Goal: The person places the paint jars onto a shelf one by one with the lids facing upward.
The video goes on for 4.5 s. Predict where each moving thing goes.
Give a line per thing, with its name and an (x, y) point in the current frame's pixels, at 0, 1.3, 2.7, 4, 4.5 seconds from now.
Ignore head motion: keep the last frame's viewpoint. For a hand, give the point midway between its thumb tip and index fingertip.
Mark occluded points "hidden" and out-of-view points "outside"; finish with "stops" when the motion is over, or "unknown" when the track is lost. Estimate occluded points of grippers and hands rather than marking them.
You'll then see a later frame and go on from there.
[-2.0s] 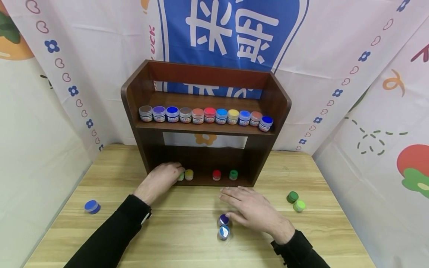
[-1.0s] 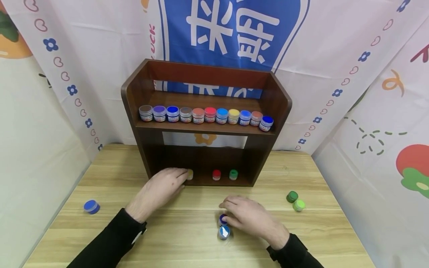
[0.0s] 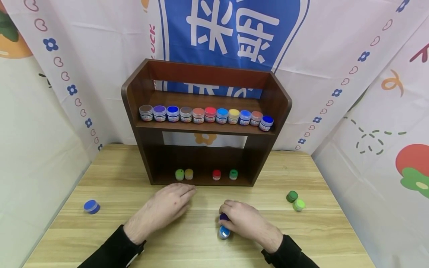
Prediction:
small paint jar with dark indigo lid: (224, 219) (219, 202) (206, 175) stops
left hand: (187, 196) (187, 200) (176, 190) (172, 190) (158, 190)
right hand: (214, 219) (212, 202) (199, 173) (200, 180) (199, 192)

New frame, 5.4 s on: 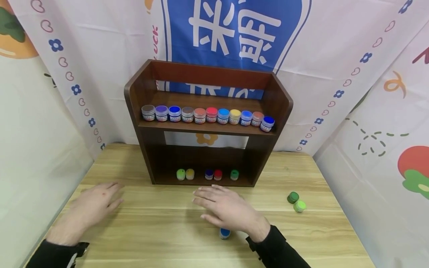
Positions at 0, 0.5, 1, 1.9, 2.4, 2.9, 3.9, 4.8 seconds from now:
small paint jar with royal blue lid: hidden hidden (92, 205) (118, 197) (137, 193) (155, 189) (171, 178) (172, 175)
left hand: (118, 192) (99, 197) (91, 205) (114, 195) (134, 191) (150, 190) (162, 179) (164, 175)
right hand: (191, 207) (190, 209) (191, 210) (193, 208) (196, 207) (199, 206) (210, 204) (212, 204)

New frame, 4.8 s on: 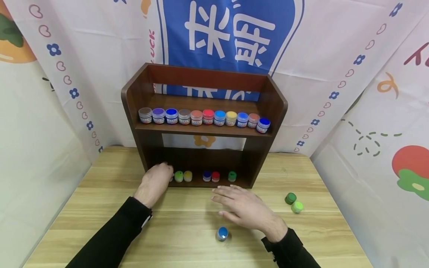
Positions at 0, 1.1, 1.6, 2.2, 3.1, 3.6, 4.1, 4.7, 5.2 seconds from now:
small paint jar with sky blue lid: (222, 234) (222, 234) (222, 234) (222, 232) (221, 219) (222, 207) (222, 195) (224, 183) (224, 176)
left hand: (162, 177) (178, 188) (181, 199) (183, 206) (184, 204) (186, 201) (191, 196) (195, 194) (197, 194)
right hand: (210, 205) (213, 216) (213, 226) (214, 232) (214, 215) (217, 204) (215, 195) (217, 182) (218, 175)

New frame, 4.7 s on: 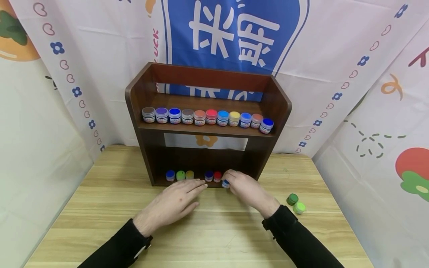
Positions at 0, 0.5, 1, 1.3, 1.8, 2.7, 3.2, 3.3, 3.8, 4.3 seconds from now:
left hand: (197, 194) (199, 194) (199, 196) (200, 196) (202, 198) (210, 202) (218, 209) (219, 210) (221, 215) (220, 215)
right hand: (219, 182) (220, 175) (219, 175) (220, 175) (226, 185) (254, 193) (277, 198) (281, 200) (288, 209) (291, 210)

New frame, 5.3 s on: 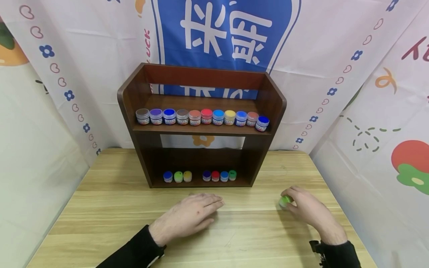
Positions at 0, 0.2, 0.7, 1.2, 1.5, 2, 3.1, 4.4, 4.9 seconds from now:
small paint jar with lime green lid: (285, 201) (280, 200) (264, 196) (250, 188) (243, 183) (239, 180) stops
left hand: (213, 211) (211, 209) (207, 207) (203, 205) (201, 204) (200, 205) (203, 205) (211, 217) (210, 217)
right hand: (276, 201) (272, 200) (257, 196) (244, 188) (237, 182) (235, 179) (242, 185) (283, 198) (286, 198)

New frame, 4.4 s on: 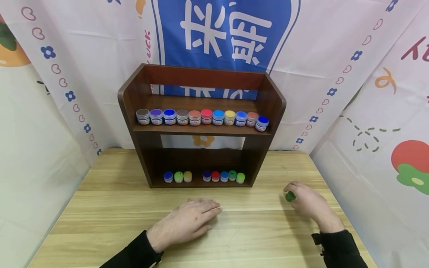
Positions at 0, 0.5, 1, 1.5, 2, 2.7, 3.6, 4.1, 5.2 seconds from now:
small paint jar with dark green lid: (290, 196) (292, 197) (287, 197) (274, 197) (259, 197) (237, 195) (207, 201) stops
left hand: (211, 217) (210, 217) (209, 216) (206, 214) (203, 212) (196, 209) (182, 205) (185, 204) (203, 200)
right hand: (283, 198) (286, 198) (280, 197) (267, 196) (252, 196) (228, 195) (201, 202) (199, 202) (228, 209)

